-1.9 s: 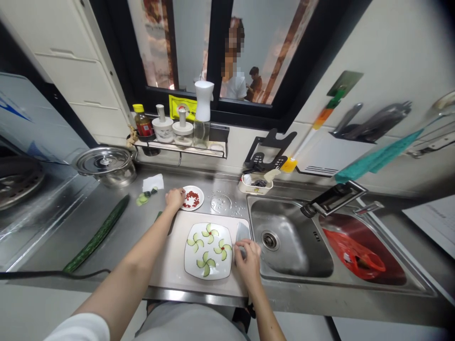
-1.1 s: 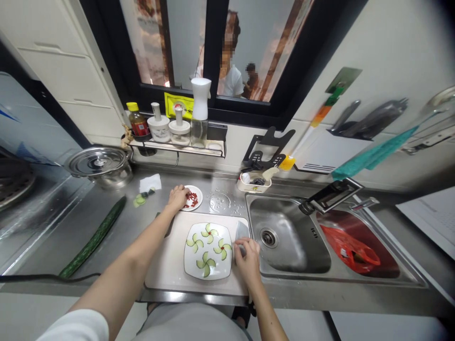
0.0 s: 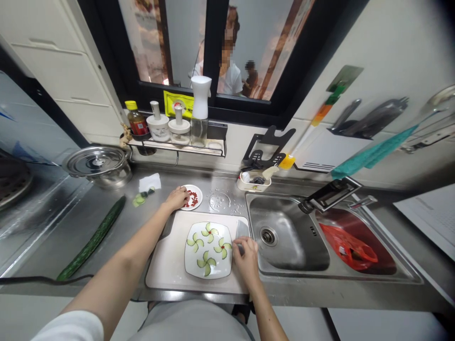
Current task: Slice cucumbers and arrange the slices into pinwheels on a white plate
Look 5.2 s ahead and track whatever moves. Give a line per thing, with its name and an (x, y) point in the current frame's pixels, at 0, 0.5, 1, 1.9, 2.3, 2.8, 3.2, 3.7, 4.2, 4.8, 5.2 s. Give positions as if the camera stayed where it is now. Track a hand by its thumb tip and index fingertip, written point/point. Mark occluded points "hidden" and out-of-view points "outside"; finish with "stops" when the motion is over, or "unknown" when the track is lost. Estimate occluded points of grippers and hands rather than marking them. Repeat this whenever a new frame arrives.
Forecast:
left hand: (188, 200)/(189, 201) (191, 192)/(187, 194) (205, 234)/(204, 231) (206, 262)/(209, 255) (199, 253)/(202, 247) (198, 257)/(200, 253) (203, 257)/(204, 255) (203, 258)/(203, 256) (202, 258)/(203, 256) (203, 258)/(203, 256) (200, 255)/(202, 253)
right hand: (235, 244)/(233, 245) (235, 244)/(232, 245) (220, 247)/(216, 246) (211, 258)/(208, 261) (211, 257)/(209, 260) (208, 259)/(208, 261) (208, 258)/(207, 258) (210, 258)/(209, 259) (208, 258)/(208, 258) (208, 258)/(208, 259) (210, 255)/(210, 256)

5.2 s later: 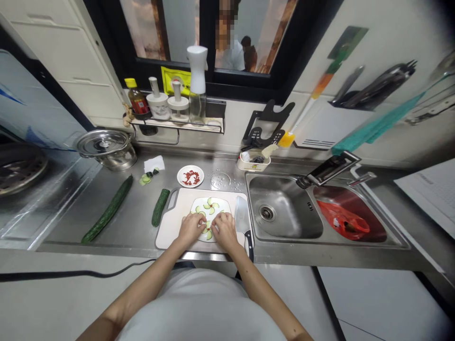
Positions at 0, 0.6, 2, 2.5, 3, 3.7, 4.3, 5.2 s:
left hand: (203, 224)/(205, 223) (203, 221)/(204, 220) (196, 177)/(196, 177) (196, 178)/(197, 178) (213, 222)/(214, 226) (209, 234)/(210, 235) (197, 221)/(198, 222) (194, 210)/(194, 210)
right hand: (213, 224)/(213, 225) (212, 224)/(212, 224) (231, 221)/(229, 223) (229, 219)/(226, 221) (217, 221)/(215, 223) (215, 231)/(213, 235) (213, 224)/(212, 227) (200, 211)/(200, 212)

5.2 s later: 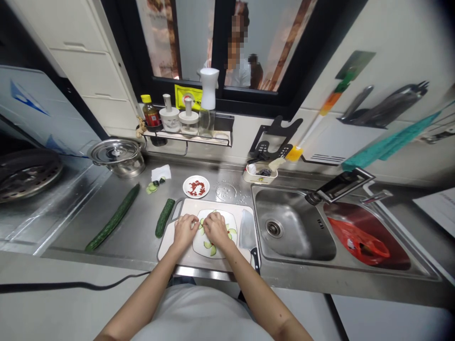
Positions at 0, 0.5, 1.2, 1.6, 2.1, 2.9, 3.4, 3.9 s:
left hand: (198, 222)/(198, 222) (200, 223)/(200, 223) (199, 223)/(200, 221) (199, 225)/(200, 222) (199, 224)/(200, 222) (199, 231)/(198, 219) stops
right hand: (204, 224)/(204, 225) (204, 224)/(204, 226) (206, 223)/(206, 224) (204, 224)/(205, 225) (207, 221)/(207, 223) (239, 249)/(239, 244) (229, 250)/(232, 246) (230, 252)/(234, 246)

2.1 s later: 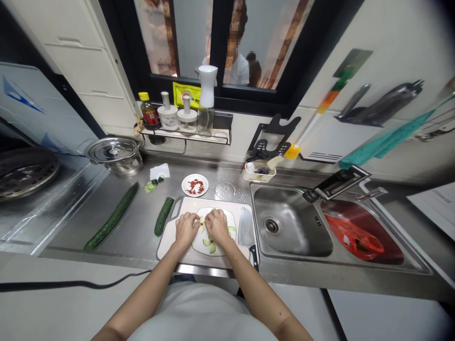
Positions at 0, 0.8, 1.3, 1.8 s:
left hand: (198, 222)/(200, 220) (198, 229)/(197, 217) stops
right hand: (206, 219)/(206, 221) (237, 246)/(238, 241) (228, 247)/(230, 243) (229, 249)/(233, 244)

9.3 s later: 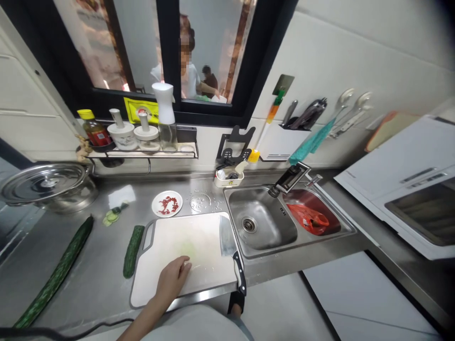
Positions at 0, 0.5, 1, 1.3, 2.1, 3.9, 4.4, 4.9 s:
empty white square plate: hidden hidden (282, 247) (260, 234) (222, 221) (202, 199) stops
left hand: (188, 263)/(188, 259) (187, 263)/(187, 260) (203, 248)/(204, 246) (207, 243)/(208, 243) (204, 227)/(203, 226) (192, 212)/(192, 208) (193, 212)/(191, 206) (192, 215)/(188, 208)

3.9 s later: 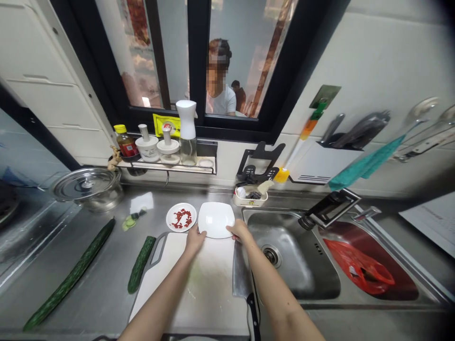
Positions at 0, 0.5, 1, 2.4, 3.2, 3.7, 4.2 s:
short cut cucumber piece: (141, 263) (141, 263) (141, 263) (139, 258) (172, 263) (176, 276) (178, 274)
black-handled kitchen knife: (243, 281) (243, 281) (243, 281) (242, 280) (248, 279) (220, 270) (202, 270)
left hand: (204, 232)/(205, 226) (205, 231)/(205, 225) (203, 235)/(201, 226) (148, 250)/(142, 246) (178, 263)/(179, 250) (181, 279)/(184, 263) (184, 273)/(190, 261)

